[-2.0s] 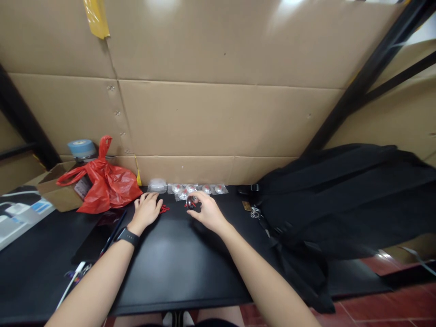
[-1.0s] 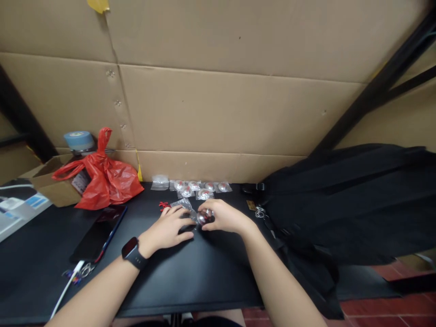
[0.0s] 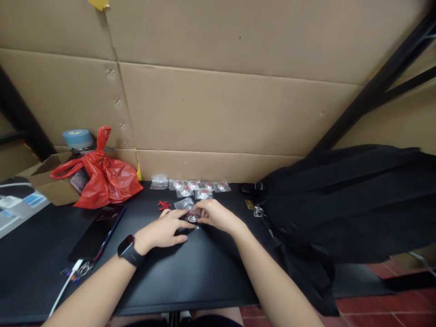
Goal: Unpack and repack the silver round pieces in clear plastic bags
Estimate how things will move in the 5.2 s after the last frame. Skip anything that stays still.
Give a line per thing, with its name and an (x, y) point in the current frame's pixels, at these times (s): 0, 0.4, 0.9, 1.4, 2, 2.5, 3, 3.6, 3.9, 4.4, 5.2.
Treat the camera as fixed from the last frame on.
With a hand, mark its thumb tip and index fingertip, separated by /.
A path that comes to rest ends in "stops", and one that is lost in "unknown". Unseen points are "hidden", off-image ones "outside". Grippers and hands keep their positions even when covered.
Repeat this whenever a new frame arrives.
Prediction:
silver round pieces with red pins: (193, 216) (193, 207) (190, 205) (186, 207) (184, 208) (184, 208) (185, 208) (214, 190) (218, 192) stops
clear plastic bag: (186, 208) (189, 212) (190, 211) (186, 207) (184, 208) (184, 208) (185, 208) (214, 190) (218, 192) stops
silver round piece: hidden hidden hidden hidden hidden hidden hidden (210, 208) (210, 208) (209, 206) (186, 203)
small red pin: hidden hidden hidden hidden hidden hidden hidden hidden (165, 206) (164, 207) (182, 202)
left hand: (185, 239)/(197, 229) (186, 237)/(198, 228) (183, 228)/(191, 207) (179, 210)/(179, 213) (180, 209)/(183, 210) (175, 208)/(180, 198) (177, 208)/(178, 197) (170, 202)/(171, 193) (161, 201)/(165, 197) (163, 204)/(164, 208) (183, 203)/(179, 198)
right hand: (198, 223)/(193, 215) (192, 210)/(190, 204) (199, 211)/(193, 213) (195, 211)/(195, 213) (193, 214)/(184, 208) (191, 212)/(188, 203) (192, 209)/(189, 200) (219, 192)/(222, 185) (226, 195)/(226, 188) (209, 213)/(207, 203) (186, 213)/(187, 197)

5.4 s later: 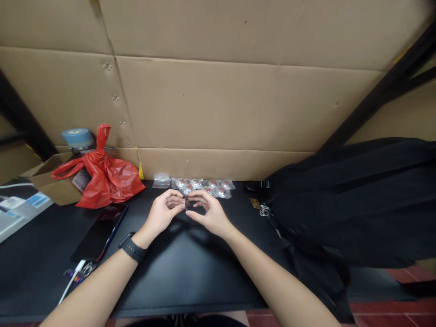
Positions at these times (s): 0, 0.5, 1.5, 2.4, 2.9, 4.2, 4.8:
silver round piece: (187, 203) (187, 204) (187, 210) (194, 220) stops
silver round piece: hidden hidden hidden (212, 205) (208, 198) (186, 203) (187, 203)
small red pin: (184, 203) (184, 203) (190, 209) (195, 218) (195, 218) hidden hidden
left hand: (187, 205)/(181, 199) (184, 205)/(179, 200) (190, 215)/(190, 206) (174, 201)/(174, 205) (184, 204)/(182, 200) stops
right hand: (186, 214)/(189, 196) (185, 216)/(188, 199) (195, 207)/(194, 209) (213, 214)/(209, 205) (206, 208)/(205, 198) (186, 215)/(190, 204) (187, 210)/(191, 203)

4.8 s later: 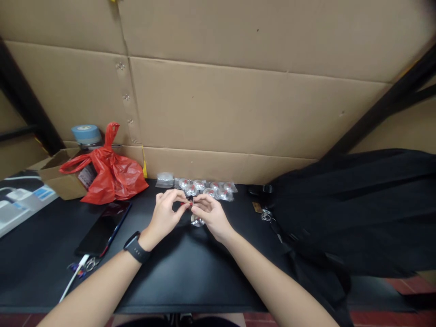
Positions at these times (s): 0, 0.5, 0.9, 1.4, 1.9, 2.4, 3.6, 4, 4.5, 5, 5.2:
silver round piece: (198, 220) (198, 220) (198, 220) (198, 220) (195, 209) (193, 209) (205, 202) (208, 200) (209, 199) (216, 196) (216, 199)
silver round piece: (192, 203) (193, 205) (189, 208) (190, 218) (191, 208) (190, 209) (202, 201) (204, 199) (205, 199) (212, 195) (212, 198)
clear plastic bag: (165, 180) (165, 180) (165, 180) (165, 180) (165, 180) (165, 180) (165, 180) (165, 180) (166, 178) (179, 193) (201, 212)
clear plastic bag: hidden hidden hidden hidden hidden hidden hidden hidden hidden (171, 192) (181, 201)
small red pin: hidden hidden hidden hidden (199, 208) (197, 204) (208, 203) (209, 202) (213, 200) (217, 198) (217, 201)
small red pin: (189, 204) (189, 204) (188, 205) (186, 205) (185, 206) (186, 205) (196, 201) (198, 199) (199, 200) hidden hidden
left hand: (187, 204)/(185, 201) (188, 204)/(187, 203) (185, 202)/(190, 199) (190, 213)/(189, 214) (186, 207)/(187, 209) (189, 206)/(190, 206) (167, 196)/(168, 188) (166, 195)/(168, 191) (166, 192)/(169, 185) (186, 203)/(184, 203) (200, 227)/(196, 226)
right hand: (192, 210)/(196, 203) (193, 204)/(194, 207) (196, 206)/(195, 208) (196, 209)/(195, 211) (197, 209)/(198, 210) (195, 209)/(192, 200) (199, 209)/(197, 194) (202, 207)/(199, 193) (203, 207)/(200, 193) (209, 202)/(206, 188) (210, 206)/(206, 190)

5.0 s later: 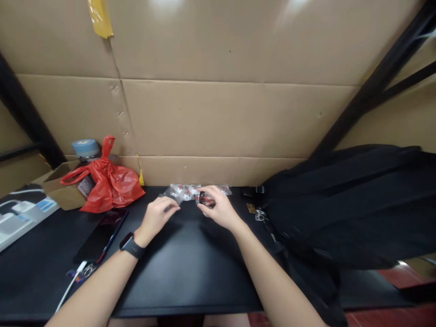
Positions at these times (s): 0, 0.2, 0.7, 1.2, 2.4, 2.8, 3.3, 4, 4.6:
silver round piece: (206, 199) (207, 202) (206, 220) (201, 220) (196, 222) (193, 224) (193, 230) (189, 227) (193, 230)
silver round piece: (203, 198) (204, 201) (206, 219) (203, 219) (204, 217) (204, 217) (205, 218) (195, 224) (208, 211)
clear plastic bag: (170, 197) (192, 215) (191, 210) (189, 210) (188, 211) (185, 209) (185, 209) (185, 210) (189, 212)
clear plastic bag: (166, 197) (175, 206) (166, 213) (166, 213) (166, 213) (166, 213) (166, 213) hidden hidden
left hand: (179, 208)/(177, 208) (193, 230)/(190, 229) (193, 237)/(199, 224) (189, 243)/(199, 231) (188, 242)/(198, 233) (188, 242)/(197, 237) (194, 237)/(201, 229) (186, 234)/(188, 215) (185, 234)/(189, 217)
right hand: (200, 206)/(197, 192) (202, 209)/(198, 194) (204, 232)/(206, 224) (200, 231)/(200, 223) (203, 219)/(199, 217) (203, 219)/(200, 219) (203, 231)/(194, 217) (191, 235)/(185, 224) (195, 236)/(188, 233)

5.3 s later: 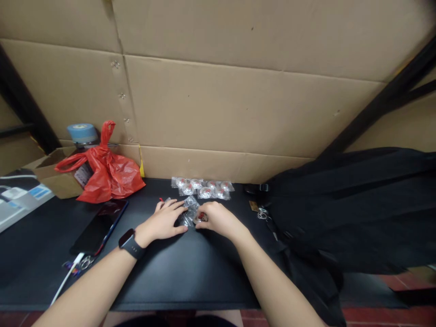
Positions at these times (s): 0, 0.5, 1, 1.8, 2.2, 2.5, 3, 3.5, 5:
silver round piece: (201, 217) (194, 210) (192, 208) (191, 204) (192, 202) (190, 202) (191, 205) (190, 207) hidden
silver round piece: (202, 216) (195, 209) (193, 207) (191, 203) (192, 201) (190, 201) (191, 204) (190, 206) hidden
clear plastic bag: (191, 210) (190, 210) (189, 208) (191, 206) (192, 204) (190, 201) (191, 205) (190, 207) hidden
left hand: (186, 229)/(190, 210) (187, 228)/(190, 208) (182, 210)/(184, 198) (184, 214)/(187, 205) (183, 206)/(184, 208) (182, 204)/(183, 206) (182, 206)/(186, 202) (184, 212)/(186, 205) (160, 206)/(164, 196)
right hand: (197, 228)/(198, 221) (199, 216)/(193, 210) unknown

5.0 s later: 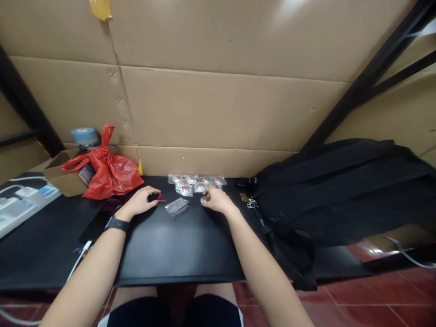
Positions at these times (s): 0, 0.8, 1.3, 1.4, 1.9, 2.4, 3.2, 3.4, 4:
silver round piece: (205, 199) (182, 233) (177, 241) (178, 241) (176, 241) (177, 240) (177, 243) (172, 241) (172, 241)
small red pin: (161, 201) (178, 239) (177, 239) (176, 239) (175, 240) (176, 241) (178, 243) (173, 240) (173, 240)
left hand: (158, 199)/(161, 191) (175, 242)/(178, 243) (170, 239)/(173, 244) (170, 240)/(174, 244) (171, 241)/(175, 244) (169, 240)/(173, 243) (169, 239)/(173, 230) (153, 205)/(155, 195) (154, 202)/(155, 206)
right hand: (204, 205)/(203, 196) (181, 245)/(183, 231) (175, 258)/(178, 239) (175, 257)/(178, 240) (172, 253)/(176, 242) (178, 245)/(174, 250) (186, 238)/(183, 230) (200, 213)/(198, 204) (201, 208)/(202, 200)

